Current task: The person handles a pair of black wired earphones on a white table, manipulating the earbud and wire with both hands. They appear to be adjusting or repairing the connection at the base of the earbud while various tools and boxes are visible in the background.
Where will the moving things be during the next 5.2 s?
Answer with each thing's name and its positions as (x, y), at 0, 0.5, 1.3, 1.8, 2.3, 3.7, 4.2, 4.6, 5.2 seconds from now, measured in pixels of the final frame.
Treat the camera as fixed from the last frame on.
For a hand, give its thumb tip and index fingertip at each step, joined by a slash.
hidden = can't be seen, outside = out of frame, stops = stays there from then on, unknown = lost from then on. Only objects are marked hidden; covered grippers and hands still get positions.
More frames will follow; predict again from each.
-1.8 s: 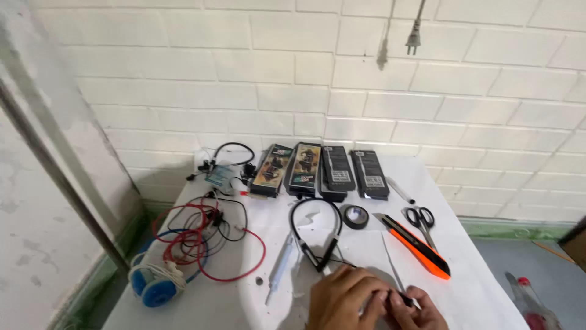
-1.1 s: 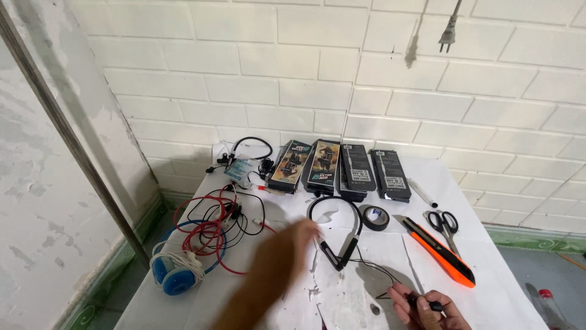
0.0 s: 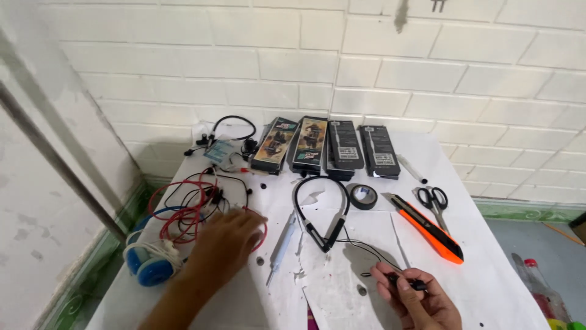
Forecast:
small gray ear tip: (260, 261) (230, 273) hidden hidden (331, 318) (347, 316) (348, 317) (351, 321) (354, 324)
left hand: (257, 238)/(265, 221) (261, 275)/(261, 250) (284, 266)/(284, 261) (349, 287)/(351, 286) (348, 295)/(352, 286) (354, 300)/(358, 289) (356, 300)/(357, 294) (358, 302)/(357, 296) (359, 306)/(359, 303)
right hand: (400, 284)/(399, 280) (389, 291)/(389, 275) (380, 294)/(381, 270) (379, 295)/(373, 279) (369, 304)/(369, 282) (363, 311)/(368, 289) (364, 309)/(367, 290) (364, 311)/(367, 293) (366, 306)/(366, 291)

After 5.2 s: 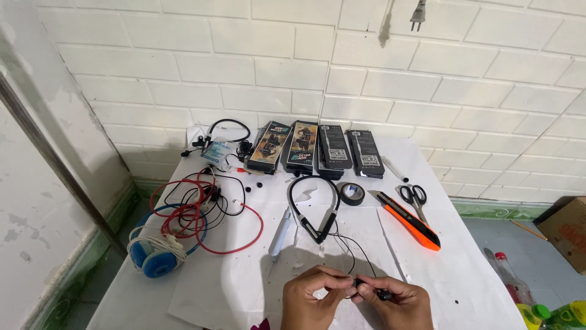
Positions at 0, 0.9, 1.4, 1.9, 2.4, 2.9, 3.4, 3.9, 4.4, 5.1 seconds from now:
small gray ear tip: (354, 282) (354, 277) (354, 280) (355, 280) (393, 263) (386, 262) (366, 268) hidden hidden hidden
small gray ear tip: hidden hidden hidden hidden (347, 288) hidden hidden hidden (345, 276) hidden
left hand: (353, 285)/(353, 282) (347, 278)/(352, 269) (349, 279)/(353, 274) (352, 279)/(352, 277) (360, 296)/(358, 273) (344, 291)/(354, 282) (339, 285)/(341, 277) (349, 274)/(346, 265) (345, 280)/(346, 272) (349, 283)/(347, 278)
right hand: (358, 289)/(357, 276) (359, 286)/(359, 274) (354, 291)/(358, 278) (355, 291)/(360, 276) (398, 269)/(398, 257) (391, 271)/(393, 257) (365, 276)/(371, 263) (357, 283)/(356, 266) (358, 284)/(352, 256) (352, 284)/(346, 258)

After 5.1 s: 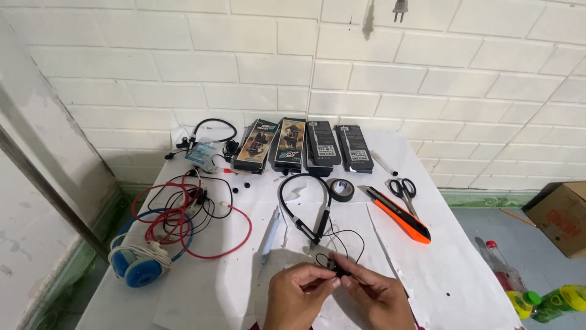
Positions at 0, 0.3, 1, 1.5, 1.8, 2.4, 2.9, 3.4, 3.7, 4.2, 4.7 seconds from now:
left hand: (339, 281)/(337, 276) (329, 272)/(331, 265) (333, 277)/(332, 266) (332, 274)/(333, 266) (331, 276)/(330, 271) (331, 276)/(330, 264) (331, 275)/(329, 263) (337, 281)/(332, 266) (338, 282)/(334, 267) (339, 283)/(336, 270) (347, 289)/(341, 266)
right hand: (342, 281)/(336, 256) (345, 282)/(346, 257) (346, 284)/(345, 264) (340, 291)/(344, 267) (341, 294)/(344, 268) (344, 290)/(346, 265) (343, 291)/(344, 269) (338, 295)/(339, 273) (339, 293)/(338, 274) (341, 292)/(340, 270) (343, 286)/(342, 268)

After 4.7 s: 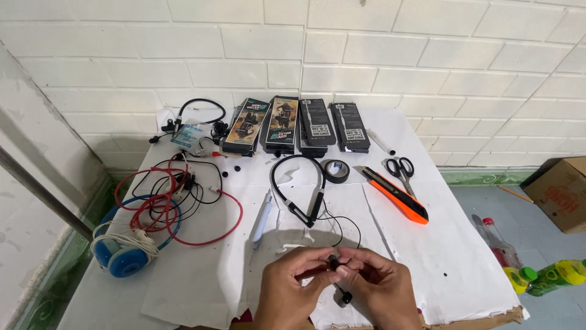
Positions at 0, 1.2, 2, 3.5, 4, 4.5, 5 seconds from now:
black neckband earphones: (299, 192) (299, 193) (302, 192) (297, 210) (293, 219) (288, 221) (323, 222)
left hand: (341, 274)/(334, 251) (338, 269)/(322, 229) (282, 225)/(304, 205) (296, 248)/(313, 241) (283, 268)/(320, 259) (340, 291)/(326, 243) (318, 255)/(327, 257)
right hand: (338, 269)/(336, 252) (381, 268)/(378, 254) (379, 270)/(376, 269) (345, 289)/(374, 235) (307, 274)/(328, 224) (352, 289)/(344, 239) (357, 264)/(357, 243)

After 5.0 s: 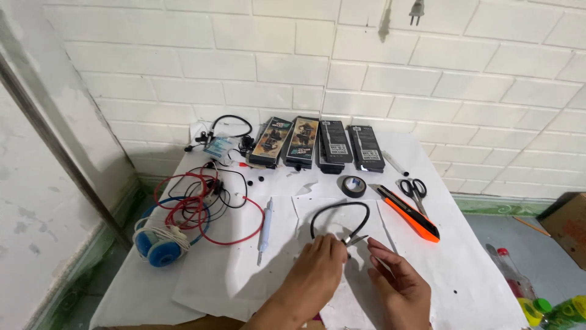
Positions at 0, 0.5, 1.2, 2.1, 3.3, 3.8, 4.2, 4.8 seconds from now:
black neckband earphones: (339, 231) (193, 169) (210, 189) stops
black wired earphones with jack plug: (245, 144) (245, 144) (243, 136) (304, 126) (336, 201) stops
left hand: (332, 262)/(341, 264) (210, 187)/(204, 183) (237, 133)/(245, 125) (293, 125)/(305, 119) (332, 199)/(337, 190) (339, 210)/(330, 197) (333, 205)/(328, 198) (310, 182)/(311, 211)

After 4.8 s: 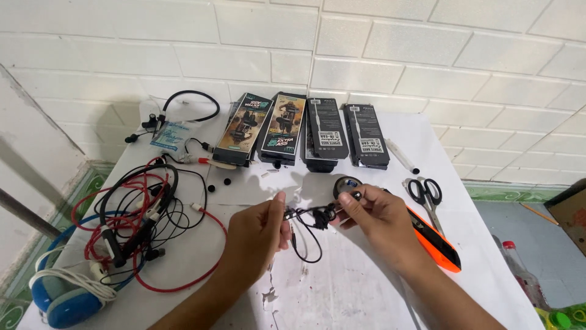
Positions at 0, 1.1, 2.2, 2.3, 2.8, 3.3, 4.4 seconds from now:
black wired earphones with jack plug: (316, 218) (335, 230) (327, 236) (328, 232) (299, 187) (293, 194) (290, 198)
left hand: (283, 195)/(285, 239) (244, 182)/(245, 176) (310, 254)/(320, 239) (302, 246)/(309, 240) (244, 179)/(248, 172) (237, 174)/(237, 164) (317, 232)/(320, 230)
right hand: (343, 197)/(338, 206) (379, 173)/(368, 197) (378, 176)/(375, 167) (387, 170)/(381, 163) (365, 180)/(351, 183) (335, 205)/(327, 228) (329, 222)/(303, 221)

